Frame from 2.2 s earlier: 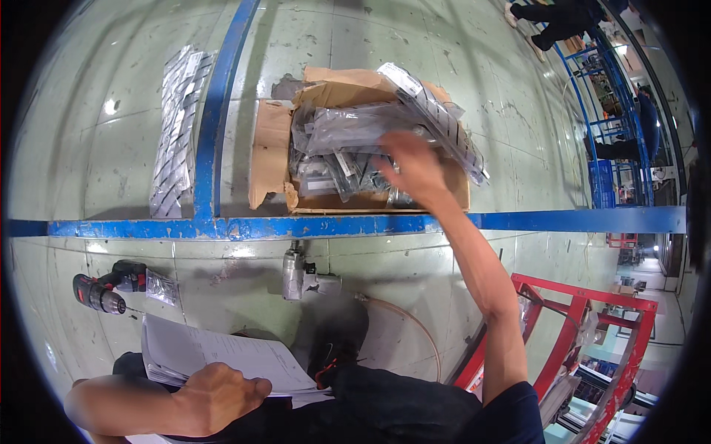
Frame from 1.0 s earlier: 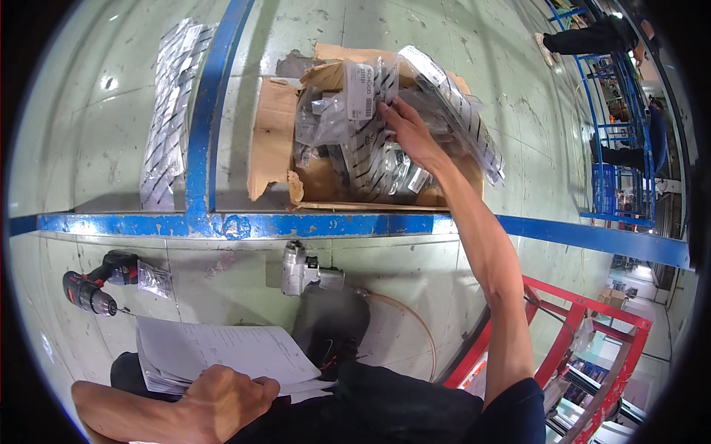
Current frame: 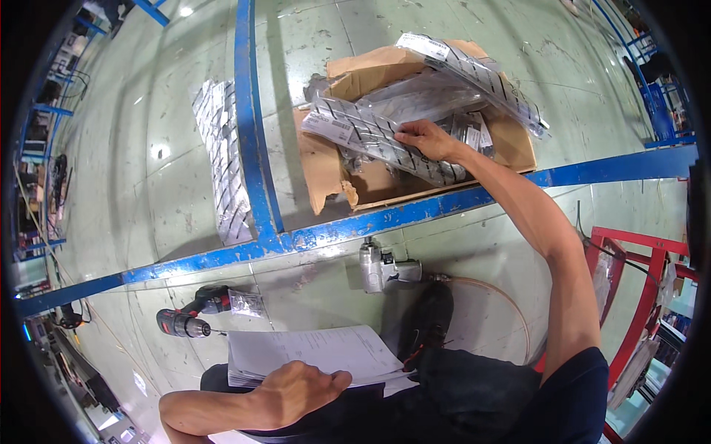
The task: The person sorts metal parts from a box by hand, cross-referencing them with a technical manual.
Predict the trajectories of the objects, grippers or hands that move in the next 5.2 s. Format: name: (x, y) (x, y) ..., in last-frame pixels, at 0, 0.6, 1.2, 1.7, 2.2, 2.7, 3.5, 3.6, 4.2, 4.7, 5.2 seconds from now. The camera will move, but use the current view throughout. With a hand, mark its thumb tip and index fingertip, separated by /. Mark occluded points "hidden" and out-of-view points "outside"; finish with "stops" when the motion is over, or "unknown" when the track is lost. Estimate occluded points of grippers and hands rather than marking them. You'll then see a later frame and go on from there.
white paper manual: (311, 355) (312, 355) (308, 353) (300, 357) (294, 365) (304, 353) (292, 354) (295, 357) (360, 335) (202, 247) (162, 272)
striped parts packet with barcode label: (378, 139) (411, 88) (458, 77) (461, 83) (422, 157) (396, 174) stops
long striped parts packet: (480, 78) (480, 78) (450, 62) (463, 71) hidden hidden hidden hidden hidden hidden hidden
clear plastic bag of grey parts: (420, 100) (420, 100) (420, 100) (420, 100) (420, 100) (397, 115) (438, 87) stops
left hand: (310, 390)/(332, 380) (323, 390)/(336, 379) (328, 395)/(342, 380) (328, 393)/(332, 383) (330, 398)/(333, 388) (337, 393)/(342, 381) (345, 407)/(351, 397) (351, 413)/(358, 399) (337, 346)/(353, 317) (210, 296)/(173, 189) (135, 293)/(115, 203)
right hand: (394, 138)/(394, 142) (436, 128)/(444, 88) (483, 109)/(498, 81) (508, 122)/(509, 82) (466, 162)/(451, 134) (410, 134)/(419, 125) unknown

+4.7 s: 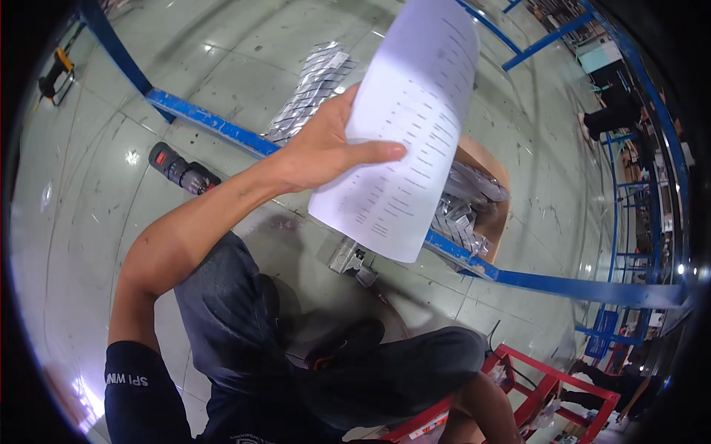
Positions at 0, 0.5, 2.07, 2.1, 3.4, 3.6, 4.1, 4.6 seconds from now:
white paper manual: (405, 133) (392, 119) (262, 45) (266, 51) (464, 139) (465, 148) (442, 135) (425, 133)
left hand: (406, 152)/(400, 98) (396, 110)/(388, 67) (203, 8)/outside (209, 11)/(210, 1) (292, 102)/(287, 94) (337, 72)/(334, 75) (395, 118)/(398, 113) (324, 42)/(345, 38)
right hand: outside outside outside (516, 427)/(472, 437) (464, 179)/(485, 166) (467, 180)/(484, 167) (465, 178)/(472, 161) (518, 182)/(471, 143)

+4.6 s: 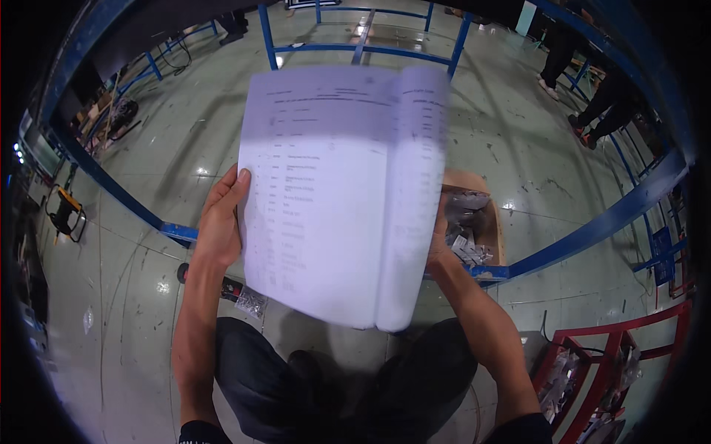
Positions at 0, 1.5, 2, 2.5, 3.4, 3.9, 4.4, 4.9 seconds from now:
white paper manual: (339, 194) (336, 248) (349, 230) (346, 218) (350, 248) (360, 255) (356, 261) (340, 254)
left hand: (245, 171)/(260, 159) (267, 221)/(268, 221) (277, 212)/(276, 197) (274, 208)/(268, 188) (315, 225)/(332, 224) (362, 273)/(373, 254) (334, 230)/(327, 237) (264, 256)/(277, 239)
right hand: (443, 186)/(393, 179) (397, 247)/(393, 254) (414, 230)/(409, 229) (416, 222)/(410, 221) (394, 242)/(388, 245) (391, 259)/(388, 259) (400, 244)/(392, 256) (404, 261)/(400, 256)

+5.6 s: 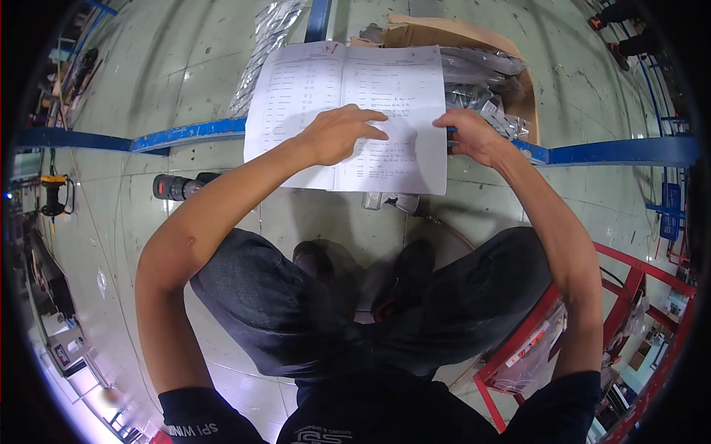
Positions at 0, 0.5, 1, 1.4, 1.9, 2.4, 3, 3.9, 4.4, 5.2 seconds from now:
left hand: (350, 135)/(383, 137) (354, 151)/(383, 139) (354, 156)/(381, 136) (355, 156)/(381, 127) (383, 139)/(381, 110) (416, 70)/(386, 80) (304, 77)/(312, 80) (249, 95)/(258, 95) (251, 95)/(260, 94) (305, 77)/(327, 89)
right hand: (434, 120)/(430, 123) (432, 131)/(426, 129) (431, 133)/(427, 131) (432, 131)/(428, 128) (423, 125)/(427, 116) (404, 113)/(425, 104) (391, 98)/(381, 81) (443, 115)/(428, 99) (444, 114)/(429, 95) (419, 91)/(410, 115)

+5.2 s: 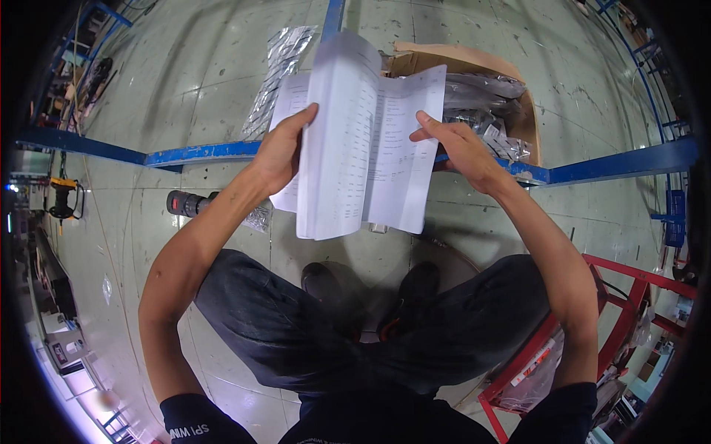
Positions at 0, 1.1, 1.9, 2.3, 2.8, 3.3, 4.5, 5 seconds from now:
left hand: (317, 105)/(337, 116) (316, 111)/(327, 116) (272, 106)/(287, 116) (278, 106)/(291, 116) (343, 120)/(350, 124) (277, 111)/(277, 109) (275, 112)/(281, 115) (277, 109)/(284, 111)
right hand: (422, 119)/(415, 141) (424, 148)/(417, 149) (428, 147)/(421, 148) (431, 151)/(423, 153) (437, 111)/(419, 135) (434, 143)/(425, 150) (433, 151)/(426, 146) (433, 150)/(428, 148)

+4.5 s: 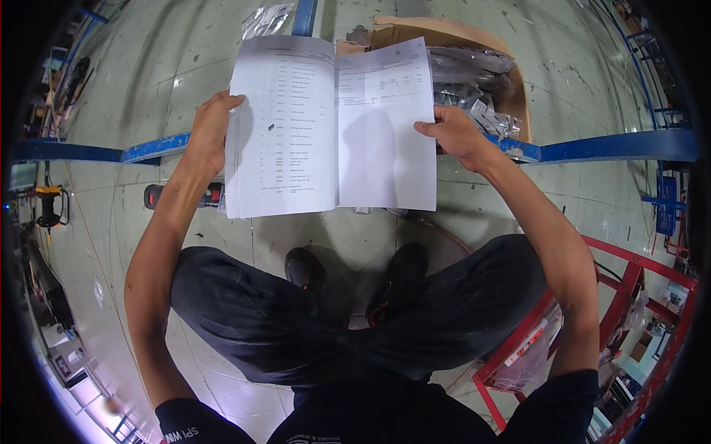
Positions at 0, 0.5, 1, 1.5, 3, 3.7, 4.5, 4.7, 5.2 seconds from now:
left hand: (243, 94)/(251, 97) (244, 91)/(253, 93) (316, 95)/(322, 92) (241, 80)/(251, 76) (246, 82)/(246, 78) (311, 91)/(303, 83) (243, 89)/(240, 77) (260, 73)/(266, 72) (277, 90)/(271, 87)
right hand: (416, 127)/(408, 122) (416, 126)/(411, 124) (406, 129)/(397, 126) (419, 129)/(406, 124) (422, 122)/(410, 112) (402, 123)/(392, 115) (418, 126)/(408, 117) (417, 126)/(407, 117) (408, 128)/(399, 119)

